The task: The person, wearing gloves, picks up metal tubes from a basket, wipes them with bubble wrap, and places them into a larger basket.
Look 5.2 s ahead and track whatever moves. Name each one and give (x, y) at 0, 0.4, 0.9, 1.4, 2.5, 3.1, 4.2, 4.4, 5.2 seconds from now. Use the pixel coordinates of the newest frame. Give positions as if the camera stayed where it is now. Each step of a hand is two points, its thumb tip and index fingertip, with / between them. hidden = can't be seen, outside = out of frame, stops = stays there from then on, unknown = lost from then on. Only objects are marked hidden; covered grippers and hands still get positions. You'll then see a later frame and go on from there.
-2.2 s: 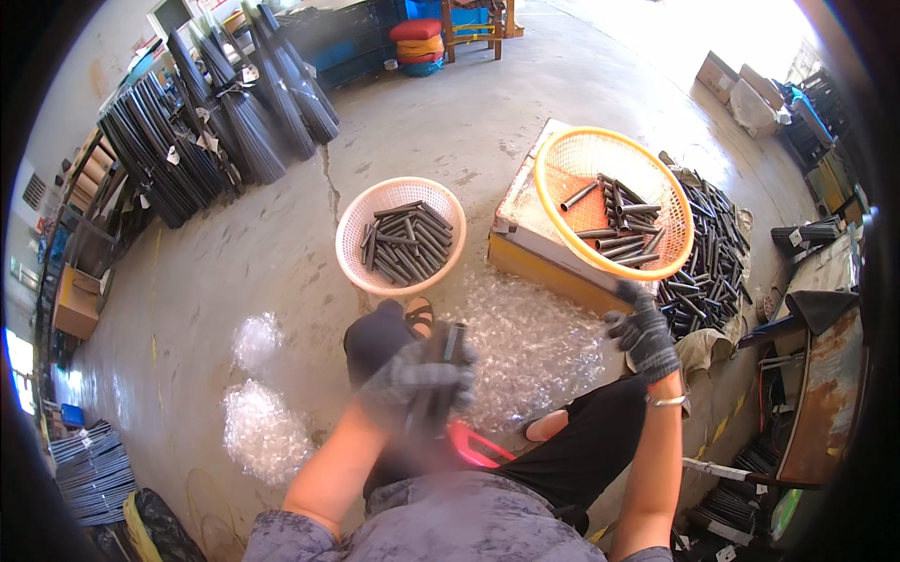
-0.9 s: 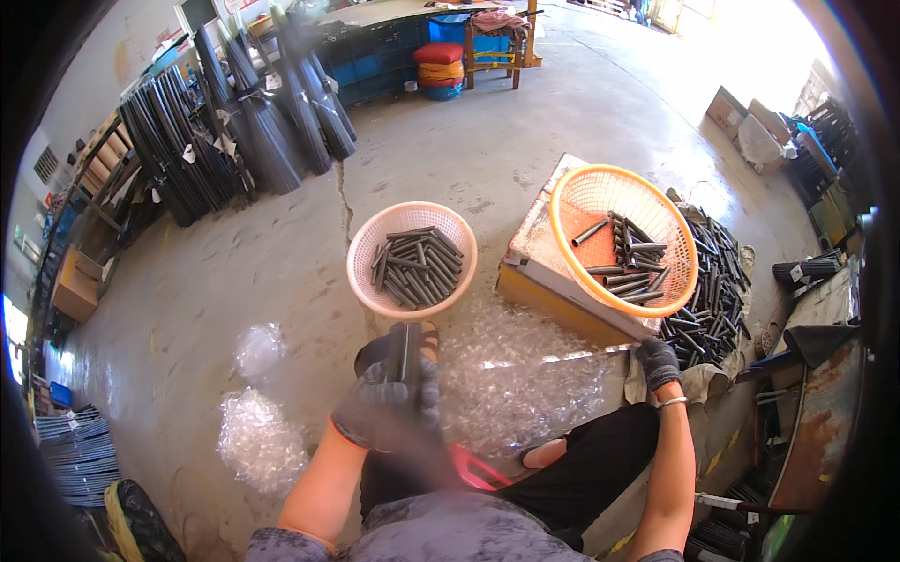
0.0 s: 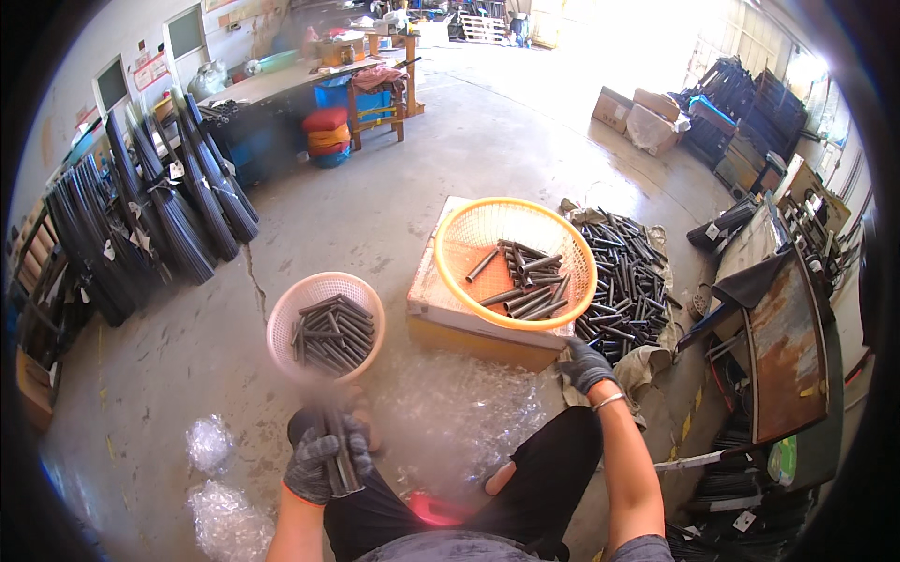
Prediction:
bunch of dark metal tubes: (337, 450) (358, 445) (397, 431) (332, 439) (398, 416) (368, 417) (383, 413) (349, 428) (326, 421)
left hand: (338, 443)/(355, 427) (366, 458)/(383, 437) (403, 446)/(414, 425) (338, 455)/(352, 436) (393, 447)/(404, 425) (385, 449)/(391, 430) (388, 460)/(401, 434) (357, 458)/(376, 434) (348, 458)/(358, 433)
right hand: (549, 367)/(550, 344) (477, 400)/(464, 396) (435, 444)/(414, 398) (566, 361)/(570, 352) (432, 440)/(415, 419) (484, 356)/(474, 348) (444, 413)/(438, 400) (544, 351)/(550, 351) (572, 350)/(576, 352)

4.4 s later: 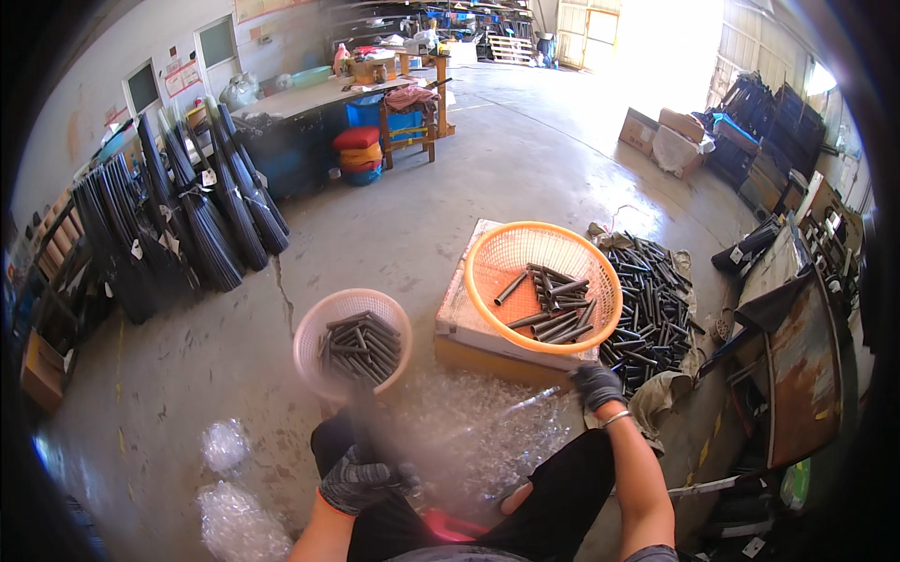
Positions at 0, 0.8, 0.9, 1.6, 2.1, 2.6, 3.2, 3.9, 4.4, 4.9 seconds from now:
bunch of dark metal tubes: (377, 440) (355, 432) (350, 430) (340, 445) (407, 421) (378, 426) (302, 388) (242, 397) (367, 398) (237, 400)
left hand: (382, 470)/(402, 447) (373, 468)/(385, 446) (373, 468)/(386, 445) (368, 476)/(384, 459) (446, 467)/(453, 445) (416, 435)/(422, 414) (352, 394)/(346, 379) (249, 395)/(258, 380) (412, 410)/(413, 398) (240, 394)/(246, 380)
right hand: (571, 375)/(576, 375) (598, 375)/(601, 377) (617, 385)/(623, 381) (593, 372)/(597, 371) (451, 473)/(433, 442) (472, 443)/(470, 430) (566, 398)/(575, 372) (541, 400)/(544, 391) (442, 443)/(429, 425) (558, 400)/(565, 389)

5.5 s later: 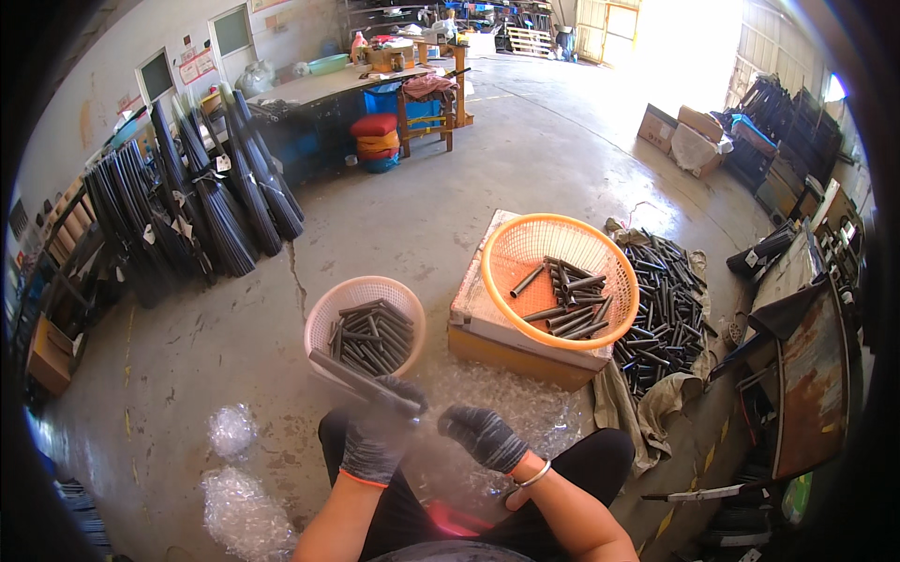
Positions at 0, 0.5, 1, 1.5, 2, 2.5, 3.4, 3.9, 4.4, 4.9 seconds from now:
bunch of dark metal tubes: (366, 388) (252, 385) (463, 423) (398, 317) (390, 326) (400, 378) hidden hidden hidden hidden
left hand: (385, 399)/(394, 386) (262, 385)/(268, 368) (475, 425)/(482, 433) (417, 337)/(423, 326) (415, 343)/(414, 329) (421, 383)/(419, 386) (399, 356)/(406, 348) (401, 351)/(408, 346) (412, 351)/(419, 343) (423, 354)/(426, 345)
right hand: (444, 430)/(441, 422) (550, 401)/(556, 391) (533, 433)/(540, 414) (533, 434)/(538, 417) (533, 434)/(538, 415) (529, 437)/(532, 418) (555, 408)/(561, 386) (584, 378)/(584, 368) (611, 323)/(608, 308) (583, 332)/(589, 318)

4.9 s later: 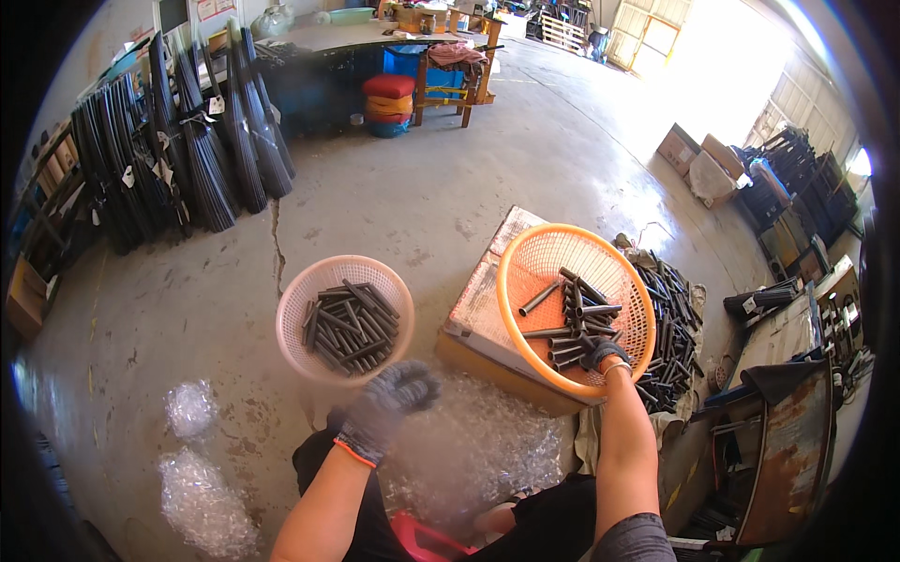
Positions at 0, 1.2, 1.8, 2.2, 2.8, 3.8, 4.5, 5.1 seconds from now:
bunch of dark metal tubes: (574, 350) (451, 395) (483, 414) (466, 443) (477, 440) (473, 442) (469, 453) (449, 467)
left hand: (418, 384)/(422, 370) (449, 388)/(453, 378) (491, 431)/(492, 410) (486, 434)/(489, 418) (483, 455)/(493, 437) (482, 459)/(489, 441) (496, 453)/(497, 405) (482, 453)/(487, 416)
right hand: (584, 359)/(592, 344) (493, 437)/(495, 410) (492, 438)/(502, 420) (499, 427)/(497, 424) (555, 394)/(543, 398) (537, 428)/(531, 425) (508, 426)/(508, 413) (530, 413)/(530, 411)

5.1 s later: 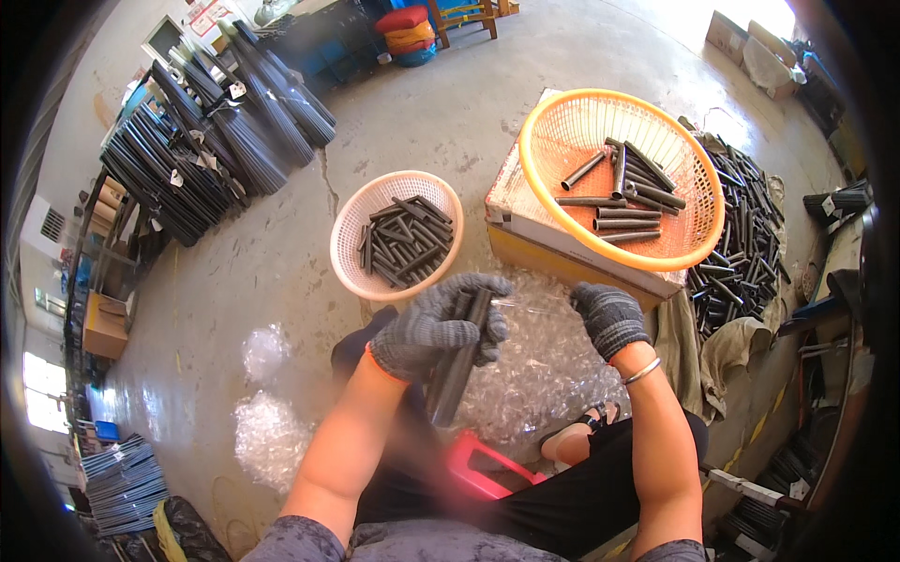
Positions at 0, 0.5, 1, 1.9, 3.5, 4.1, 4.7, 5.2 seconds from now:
bunch of dark metal tubes: (458, 357) (424, 357) (457, 429) (410, 427) (374, 422) (381, 428) (423, 420) (380, 408)
left hand: (478, 329)/(499, 290) (463, 327)/(479, 307) (466, 403)/(488, 371) (411, 390)/(441, 370) (369, 403)/(397, 380) (378, 410)/(408, 381) (410, 409)/(441, 384) (371, 404)/(400, 385)
right hand: (584, 302)/(584, 301) (504, 352)/(500, 276) (537, 323)/(534, 331) (550, 345)/(554, 331) (548, 344)/(551, 337) (471, 383)/(468, 378) (464, 429)/(447, 352) (594, 344)/(600, 322)

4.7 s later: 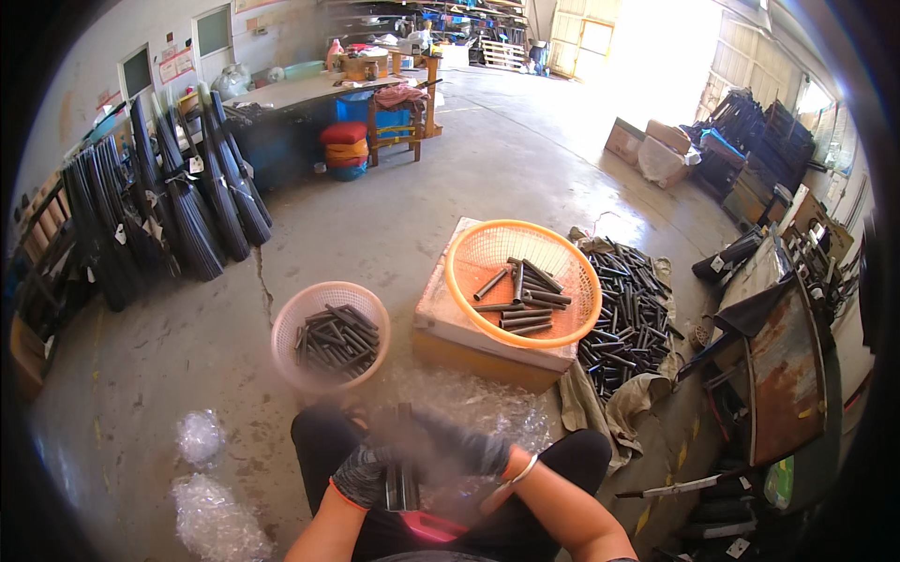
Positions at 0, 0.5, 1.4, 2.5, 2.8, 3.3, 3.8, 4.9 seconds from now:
bunch of dark metal tubes: (401, 459) (366, 453) (379, 446) (385, 438) (382, 437) (368, 434) (375, 423) (380, 419)
left hand: (393, 448)/(408, 434) (363, 447)/(378, 437) (381, 443)/(395, 428) (385, 441)/(402, 428) (382, 441)/(397, 426) (373, 438)/(390, 422) (382, 438)/(400, 425) (391, 450)/(406, 431)
right hand: (429, 467)/(409, 412) (509, 412)/(511, 396) (504, 412)/(506, 387) (422, 435)/(412, 425) (508, 406)/(511, 399) (415, 439)/(407, 427) (503, 407)/(504, 382) (407, 452)/(388, 427)

